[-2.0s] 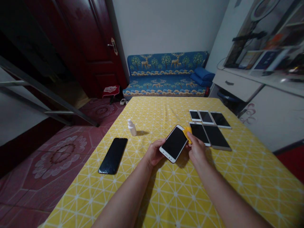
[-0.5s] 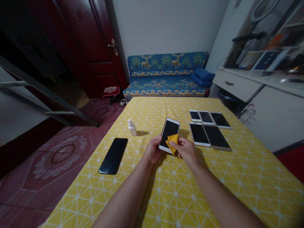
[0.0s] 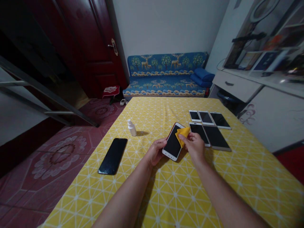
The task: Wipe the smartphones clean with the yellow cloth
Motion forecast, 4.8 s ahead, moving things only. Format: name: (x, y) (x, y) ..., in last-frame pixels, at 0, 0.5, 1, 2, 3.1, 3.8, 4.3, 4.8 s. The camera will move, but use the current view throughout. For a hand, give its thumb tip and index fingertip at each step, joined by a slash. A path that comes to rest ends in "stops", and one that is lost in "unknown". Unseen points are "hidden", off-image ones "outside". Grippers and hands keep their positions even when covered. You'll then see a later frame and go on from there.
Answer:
white smartphone: (174, 142) (175, 144) (173, 142) (160, 129) (212, 129) (233, 138) (231, 137) (235, 139)
yellow cloth: (183, 135) (183, 131) (169, 132) (178, 143) (183, 144) stops
left hand: (170, 142)/(174, 140) (171, 144)/(175, 141) (168, 141)/(170, 142) (156, 133)/(156, 129) (168, 140)/(172, 133) stops
right hand: (179, 134)/(187, 135) (185, 133)/(185, 128) (177, 140)/(169, 130) (183, 140)/(176, 133) (204, 138)/(220, 127) (229, 144)/(237, 136) (226, 138)/(231, 132) (196, 141)/(197, 132)

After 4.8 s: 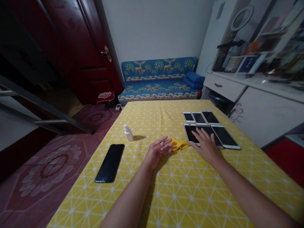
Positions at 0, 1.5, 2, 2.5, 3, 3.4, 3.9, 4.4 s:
yellow cloth: (179, 145) (179, 145) (179, 145) (178, 143) (176, 143) (174, 143) (172, 147) (173, 152)
left hand: (165, 143)/(167, 138) (165, 142)/(167, 138) (164, 142)/(165, 137) (166, 143)/(167, 139) (166, 144)/(167, 140) (172, 147)/(169, 138) (168, 143)/(168, 144) (169, 152)/(170, 142)
right hand: (192, 142)/(192, 133) (187, 143)/(183, 137) (174, 150)/(168, 146) (174, 149)/(168, 148) (174, 147)/(170, 147) (181, 141)/(182, 140) (182, 141)/(180, 139) (175, 147)/(174, 146)

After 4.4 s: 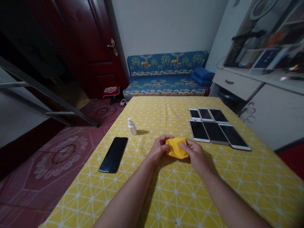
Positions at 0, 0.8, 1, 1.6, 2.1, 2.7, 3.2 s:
yellow cloth: (177, 148) (181, 145) (181, 144) (181, 144) (181, 144) (181, 144) (184, 143)
black smartphone: (114, 155) (114, 155) (114, 155) (114, 155) (116, 153) (136, 165) (170, 146)
left hand: (173, 148)/(174, 138) (174, 141)/(172, 139) (173, 140)/(172, 138) (155, 138)/(157, 135) (121, 158)/(110, 145) (138, 176)/(130, 157) (178, 156)/(169, 143)

